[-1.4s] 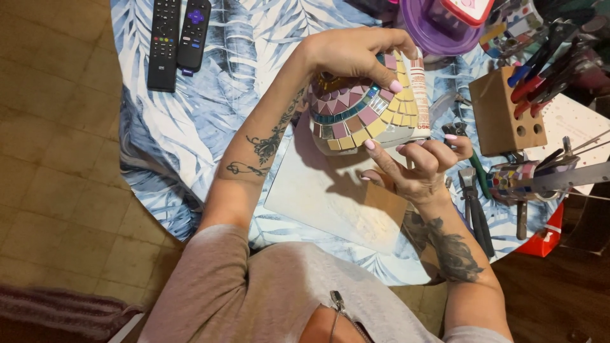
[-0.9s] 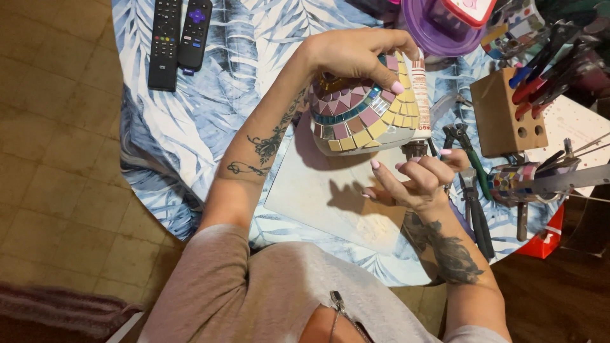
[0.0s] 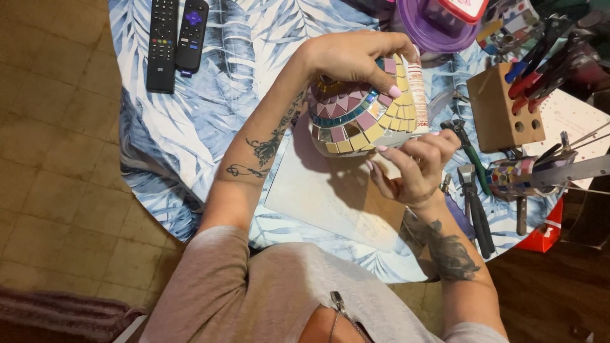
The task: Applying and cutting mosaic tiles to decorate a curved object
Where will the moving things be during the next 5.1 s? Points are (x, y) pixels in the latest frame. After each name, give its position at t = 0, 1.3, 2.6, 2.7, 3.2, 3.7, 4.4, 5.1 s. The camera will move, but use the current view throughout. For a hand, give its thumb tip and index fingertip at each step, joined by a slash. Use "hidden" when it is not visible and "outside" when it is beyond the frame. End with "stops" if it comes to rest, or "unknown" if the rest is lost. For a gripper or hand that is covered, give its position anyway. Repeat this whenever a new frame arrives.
mosaic-tiled pot: (361, 109) (377, 125) (376, 113) (377, 113) (379, 113) (386, 119) (388, 115) (401, 107)
left hand: (396, 93)/(412, 65) (403, 122)/(420, 50) (411, 64)/(373, 77) (411, 65)/(373, 77) (410, 65)/(373, 76) (419, 66)/(379, 83) (413, 49)/(367, 79) (420, 45)/(376, 74)
right hand: (372, 164)/(386, 150) (432, 45)/(420, 41) (397, 180)/(405, 179) (396, 176)/(396, 168) (389, 177)/(390, 171) (459, 83)/(427, 67) (422, 43)/(433, 86) (418, 58)/(427, 87)

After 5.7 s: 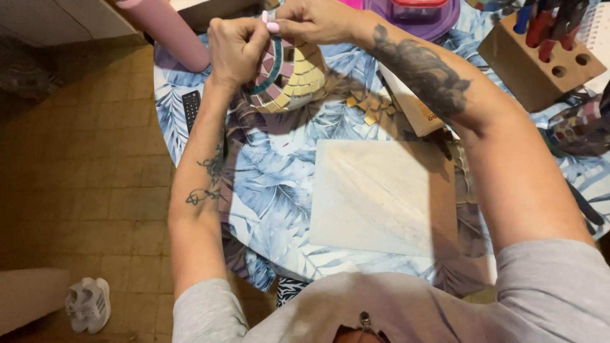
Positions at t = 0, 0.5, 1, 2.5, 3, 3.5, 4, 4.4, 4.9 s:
mosaic-tiled pot: (282, 69) (276, 73) (278, 93) (277, 102) stops
green-handled tile nippers: (477, 132) (477, 132) (477, 132) (477, 132) (477, 132) (475, 131) (486, 200) (515, 208) (478, 185)
small yellow tile: hidden hidden hidden (374, 204) (384, 196) (370, 189) (362, 177) (366, 173) (369, 170)
left hand: (265, 23)/(257, 52) (256, 31)/(247, 62) (282, 98)/(266, 114) (381, 216)/(379, 197) (387, 199)/(384, 196) (375, 194)/(374, 192) (369, 182)/(370, 173) (368, 179)/(371, 165) (366, 174)/(366, 160)
right hand: (269, 30)/(297, 40) (260, 41)/(281, 50) (287, 104)/(299, 94) (380, 205)/(385, 189) (479, 142)/(515, 127) (473, 121)/(516, 105) (505, 187)/(503, 165) (496, 208)/(501, 179) (481, 185)/(468, 175)

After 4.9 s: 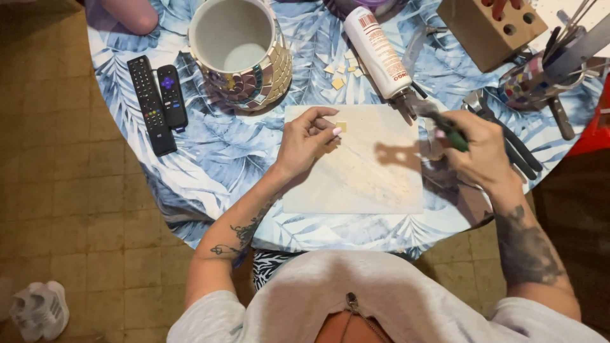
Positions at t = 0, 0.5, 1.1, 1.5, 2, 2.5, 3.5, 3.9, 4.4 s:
mosaic-tiled pot: (240, 54) (240, 54) (240, 54) (240, 54) (240, 54) (240, 54) (283, 85) (299, 97) (299, 92)
green-handled tile nippers: (448, 128) (385, 80) (401, 50) (387, 89) (389, 114) (398, 100) stops
white glue bottle: (377, 52) (377, 52) (371, 36) (378, 38) stops
small yellow tile: (341, 126) (334, 124) (327, 125) (327, 123) (332, 128) (314, 130) (332, 107) (353, 127) (335, 138)
left hand: (339, 130)/(339, 116) (330, 129)/(334, 116) (328, 128)/(330, 121) (327, 129)/(328, 117) (329, 130)/(329, 122) (315, 138)/(313, 122) unknown
right hand: (448, 133)/(436, 126) (390, 102)/(414, 78) (423, 73)/(436, 47) (402, 97)/(403, 77) (390, 134)/(409, 98) (321, 141)/(316, 134) (330, 114)/(328, 99) (350, 134)/(353, 116) (334, 142)/(337, 125)

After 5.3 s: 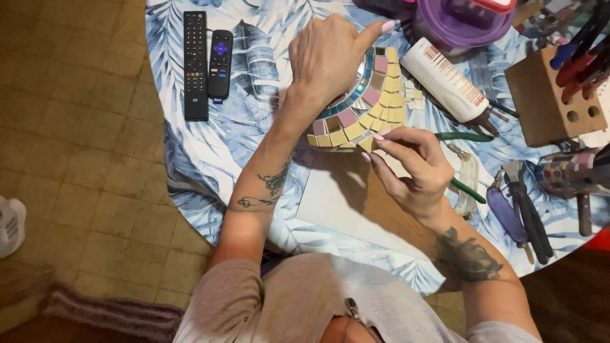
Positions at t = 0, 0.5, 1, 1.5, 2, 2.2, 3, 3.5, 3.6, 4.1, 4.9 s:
small yellow tile: (367, 144) (362, 140) (362, 138) (362, 137) (362, 136) (366, 133) (363, 139) (364, 139) (364, 139) (433, 121) hidden
left hand: (389, 23)/(339, 61) (388, 22)/(340, 60) (388, 18)/(340, 59) (385, 16)/(340, 60) (393, 17)/(339, 58) (397, 61)/(347, 64) (360, 132)/(368, 42) (359, 130)/(368, 43) (361, 128)/(368, 42) (364, 124)/(370, 44) (367, 122)/(365, 40)
right hand: (370, 151)/(381, 140) (365, 146)/(377, 135) (364, 145)/(378, 133) (362, 143)/(378, 131) (362, 142)/(378, 131) (366, 142)/(382, 129) (366, 146)/(381, 136) (366, 146)/(382, 136) (367, 146)/(383, 136) (434, 127)/(445, 125) (432, 106)/(435, 93)

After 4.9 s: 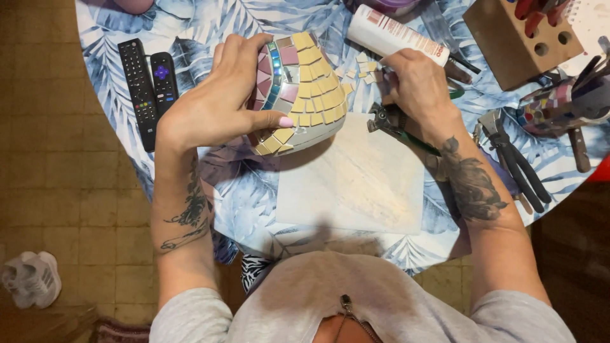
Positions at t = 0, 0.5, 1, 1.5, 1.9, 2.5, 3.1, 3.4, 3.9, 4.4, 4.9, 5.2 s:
small yellow tile: hidden (371, 69) (362, 101) (315, 140) (310, 134) (309, 134) (310, 134) (323, 133) (335, 131) (319, 134) (309, 132) (307, 132)
left hand: (294, 122)/(271, 36) (291, 125)/(268, 41) (296, 123)/(267, 39) (300, 121)/(269, 34) (301, 116)/(269, 30) stops
right hand: (385, 77)/(384, 63) (379, 89)/(380, 77) (355, 112)/(364, 97) (316, 151)/(327, 136) (310, 143)/(326, 133) (308, 146)/(325, 132) (311, 144)/(324, 129) (323, 146)/(338, 126) (339, 137)/(340, 123) (321, 144)/(330, 128) (313, 140)/(321, 123) (311, 139)/(322, 123)

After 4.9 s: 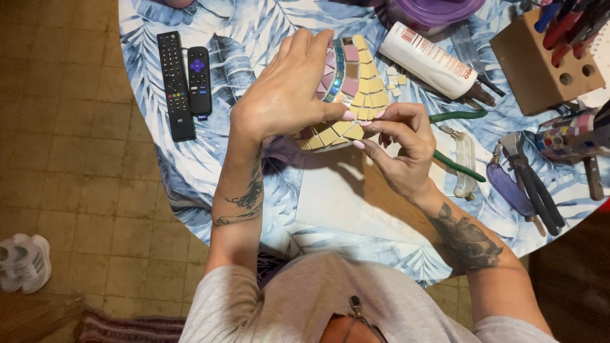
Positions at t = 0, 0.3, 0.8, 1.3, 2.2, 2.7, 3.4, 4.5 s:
left hand: (351, 117)/(332, 33) (350, 117)/(331, 33) (351, 117)/(332, 34) (350, 118)/(331, 33) (347, 129)/(341, 24) (345, 129)/(341, 24) (353, 131)/(344, 26) (356, 133)/(342, 30)

